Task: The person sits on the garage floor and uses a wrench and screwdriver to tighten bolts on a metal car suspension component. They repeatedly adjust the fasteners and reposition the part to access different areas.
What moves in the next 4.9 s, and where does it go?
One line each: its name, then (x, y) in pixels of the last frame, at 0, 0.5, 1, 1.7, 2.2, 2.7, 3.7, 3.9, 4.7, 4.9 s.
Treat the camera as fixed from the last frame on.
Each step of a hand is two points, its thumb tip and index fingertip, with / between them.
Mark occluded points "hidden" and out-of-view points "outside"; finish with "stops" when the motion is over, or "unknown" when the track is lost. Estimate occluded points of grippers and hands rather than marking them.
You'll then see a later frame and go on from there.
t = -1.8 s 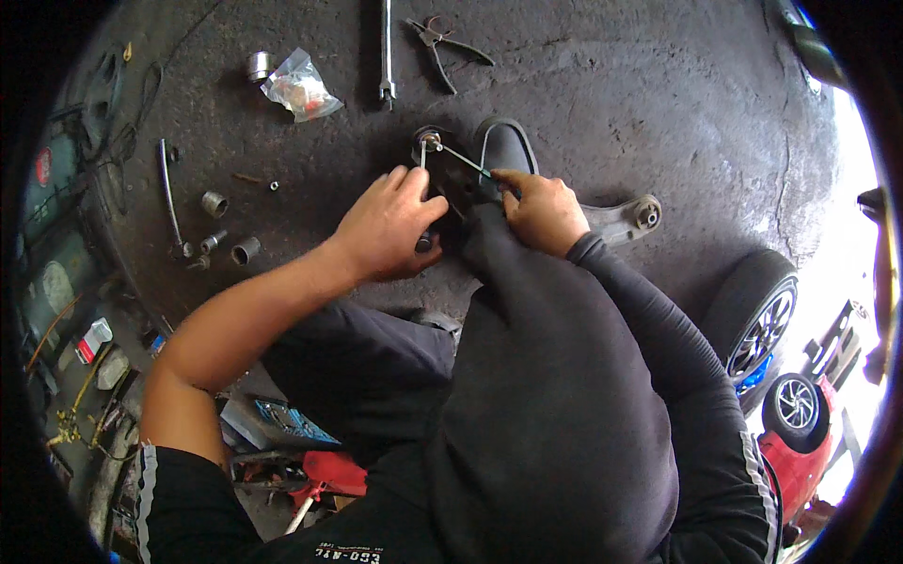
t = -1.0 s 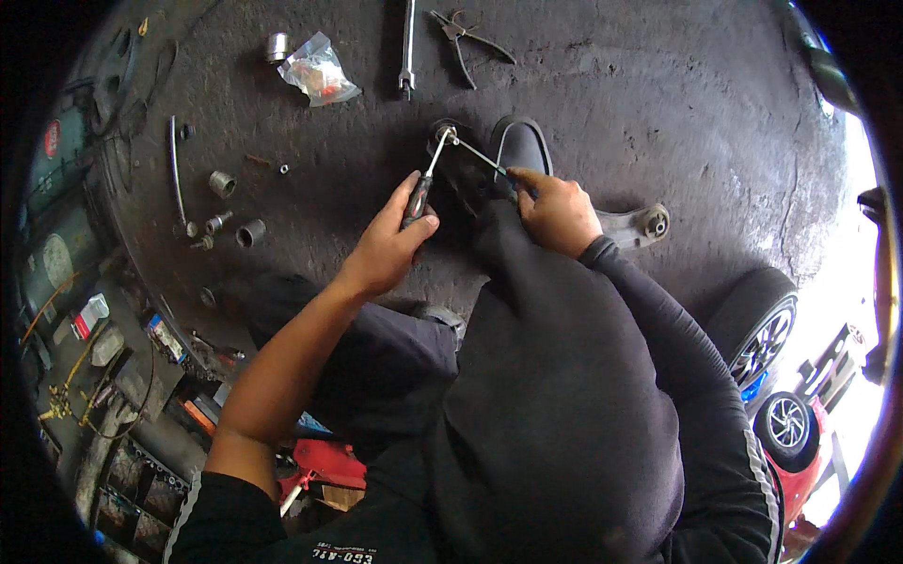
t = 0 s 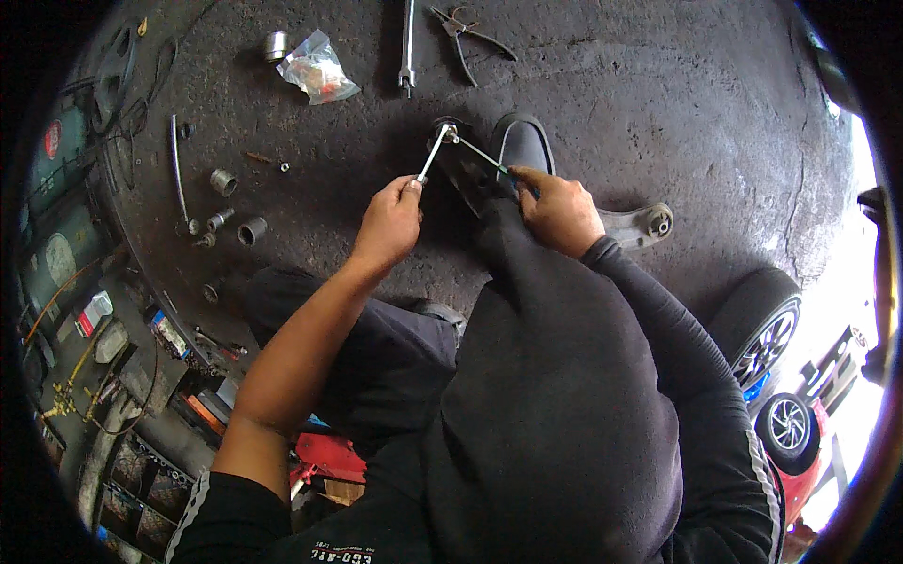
black-handled flat screwdriver: (422, 178) (435, 180) (449, 187) (455, 191) (454, 188) (455, 186) (449, 185) (446, 184) (414, 169) (403, 174)
left hand: (415, 181)/(424, 184) (431, 184)/(441, 185) (449, 189)/(457, 195) (456, 189)/(464, 192) (455, 191)/(459, 192) (457, 191)/(462, 195) (451, 188)/(454, 193) (446, 184)/(454, 194) (401, 163)/(425, 177) (396, 166)/(414, 184)

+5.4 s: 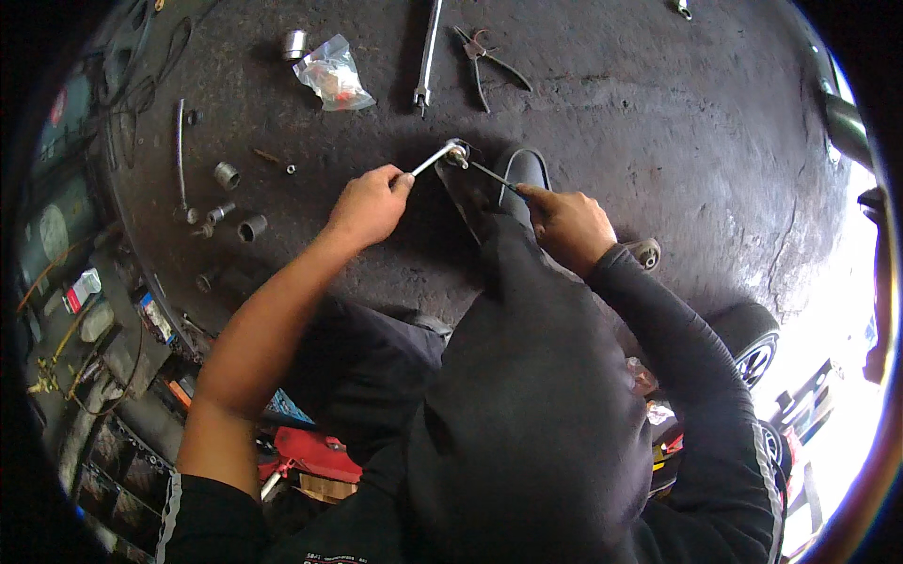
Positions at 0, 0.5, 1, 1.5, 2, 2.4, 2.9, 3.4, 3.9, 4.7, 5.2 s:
black-handled flat screwdriver: (409, 175) (409, 174) (419, 154) (446, 128) (437, 121) (445, 123) (461, 133) (464, 134) (471, 141) (467, 139) (453, 130)
left hand: (409, 176)/(402, 183) (408, 176)/(399, 177) (427, 183)/(406, 158) (449, 162)/(432, 133) (437, 148)/(426, 125) (444, 153)/(435, 123) (454, 165)/(449, 132) (452, 163)/(451, 129) (438, 156)/(471, 130) (440, 162)/(455, 134) (446, 159)/(445, 128)

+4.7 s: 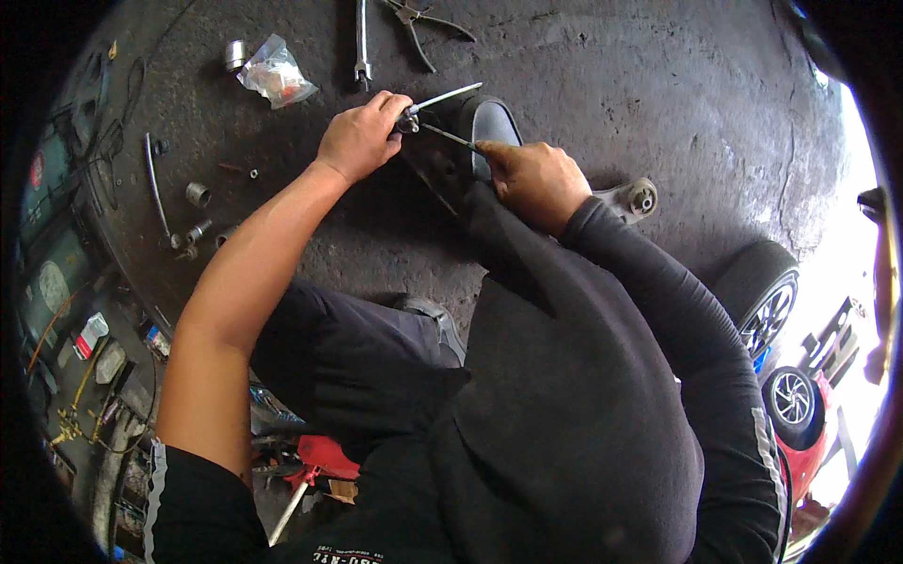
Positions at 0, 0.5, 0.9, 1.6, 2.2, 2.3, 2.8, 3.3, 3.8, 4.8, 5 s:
black-handled flat screwdriver: (419, 106) (404, 100) (422, 104) (421, 103) (414, 104) (413, 104) (373, 150) (401, 187) (418, 184) (434, 184) (434, 185)
blue-handled screwdriver: (471, 144) (473, 148) (476, 154) (469, 156) (465, 155) (464, 155) (462, 157) (466, 158) (465, 159) (472, 164) (473, 164)
left hand: (396, 134)/(405, 102) (402, 130)/(394, 99) (412, 133)/(409, 101) (411, 133)/(405, 105) (409, 132)/(399, 104) (408, 132)/(400, 104) (379, 162)/(372, 162) (398, 195)/(407, 198) (409, 188)/(434, 191) (427, 187)/(445, 194) (429, 187)/(444, 193)
right hand: (497, 171)/(484, 150) (495, 172)/(482, 153) (499, 179)/(485, 156) (487, 177)/(478, 160) (483, 176)/(474, 159) (480, 176)/(473, 162) (479, 177)/(470, 162) (484, 177)/(475, 161) (483, 180)/(477, 159) (491, 188)/(482, 160) (491, 189)/(481, 160)

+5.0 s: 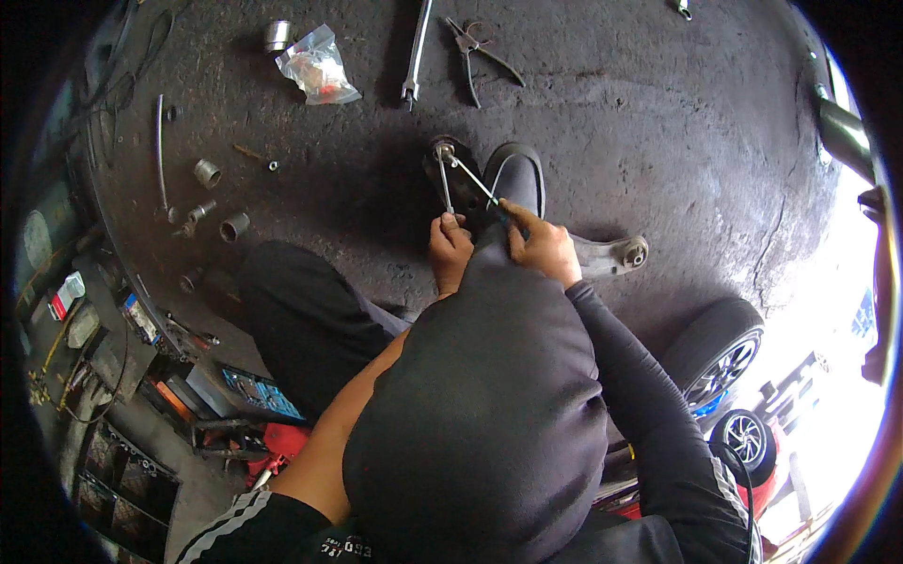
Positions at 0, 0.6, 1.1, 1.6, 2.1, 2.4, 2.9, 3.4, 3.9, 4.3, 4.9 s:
black-handled flat screwdriver: (450, 210) (446, 202) (441, 202) (426, 206) (417, 208) (415, 209) (390, 191) (378, 153) (424, 138) (361, 106) (391, 60)
blue-handled screwdriver: (495, 202) (491, 193) (498, 184) (500, 165) (512, 133) (487, 129) (462, 138) (459, 119) (516, 61) (464, 61) (464, 61)
metal snap ring: (445, 148) (445, 148) (445, 148) (445, 148) (445, 148) (445, 148) (445, 148) (445, 148) (421, 138) (401, 130) (434, 106)
left hand: (445, 212)/(457, 219) (440, 203)/(458, 217) (424, 201)/(453, 218) (412, 199)/(437, 216) (402, 206)/(421, 220) (400, 204)/(419, 224) (377, 183)/(390, 206) (390, 177)/(371, 179) (412, 156)/(408, 137) (399, 141)/(378, 138) (428, 85)/(408, 97)
right hand: (508, 228)/(503, 199) (511, 226)/(506, 198) (512, 229)/(506, 201) (514, 229)/(507, 196) (521, 228)/(508, 192) (527, 225)/(510, 189) (529, 230)/(516, 187) (559, 162)/(553, 148) (575, 90)/(581, 78) (509, 117)/(510, 100) (447, 107)/(455, 116)

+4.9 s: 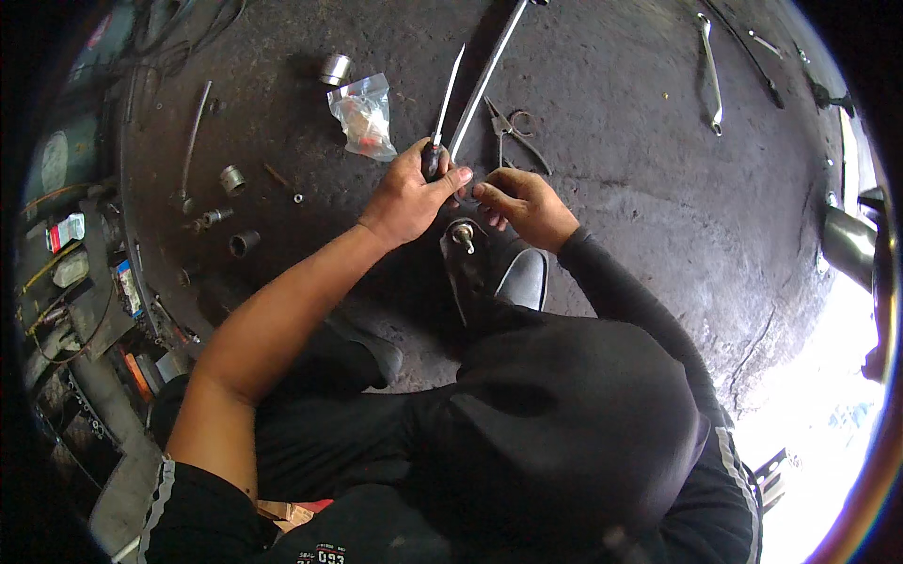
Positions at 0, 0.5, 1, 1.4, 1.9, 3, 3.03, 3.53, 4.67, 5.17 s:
black-handled flat screwdriver: (437, 135) (417, 138) (420, 154) (426, 146) (470, 203) (462, 197) (463, 192) (465, 190) (441, 163) (448, 179)
blue-handled screwdriver: (517, 193) (517, 193) (517, 193) (517, 193) (517, 193) (517, 193) (517, 193) (517, 193) (584, 552) (560, 425)
metal snap ring: (467, 193) (452, 196) (457, 210) (467, 195) (467, 231) (467, 233) (467, 227) (467, 230) hidden (442, 224)
left hand: (466, 170)/(444, 176) (452, 170)/(436, 179) (453, 188)/(441, 194) (453, 187)/(438, 185) (465, 233)/(452, 216) (456, 234)/(445, 212) (456, 233)/(446, 210) (459, 232)/(447, 210) (450, 198)/(448, 181) (436, 217)/(427, 198)
right hand: (477, 194)/(482, 203) (464, 199)/(479, 195) (471, 212)/(481, 207) (489, 204)/(485, 194) (498, 251)/(503, 226) (479, 240)/(494, 231) (479, 240)/(494, 230) (567, 249)/(580, 228) (545, 466)/(542, 468) (532, 396)/(539, 373)

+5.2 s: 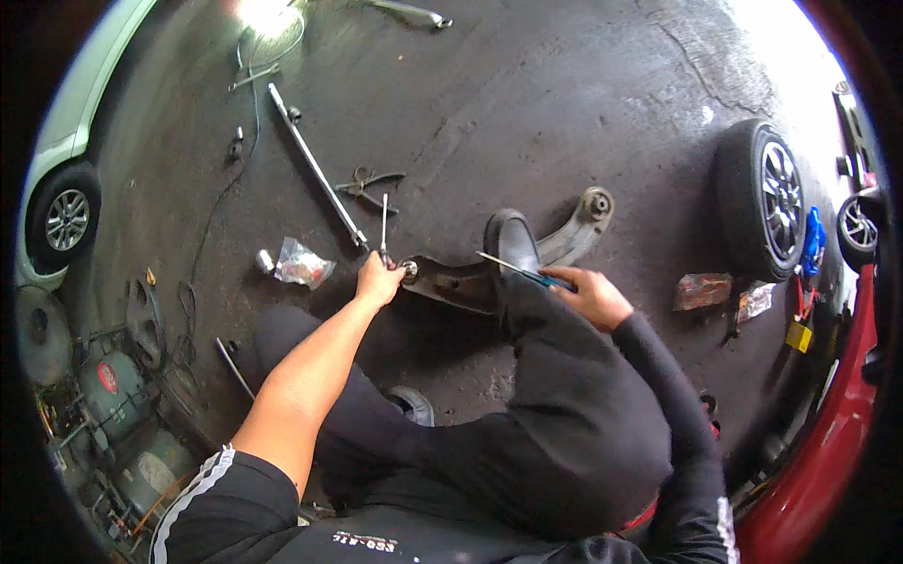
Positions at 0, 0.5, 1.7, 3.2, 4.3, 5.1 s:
black-handled flat screwdriver: (384, 245) (385, 245) (383, 241) (378, 243) (414, 322) (415, 321)
blue-handled screwdriver: (531, 275) (473, 274) (468, 278) (467, 279) (461, 277) (457, 275)
left hand: (404, 271)/(388, 267) (400, 269)/(384, 266) (399, 266)/(385, 263) (404, 266)/(387, 268) (412, 321)/(431, 337) (415, 317)/(429, 334)
right hand: (556, 291)/(547, 272) (488, 282)/(476, 271) (484, 287)/(473, 272) (477, 282)/(471, 277) stops

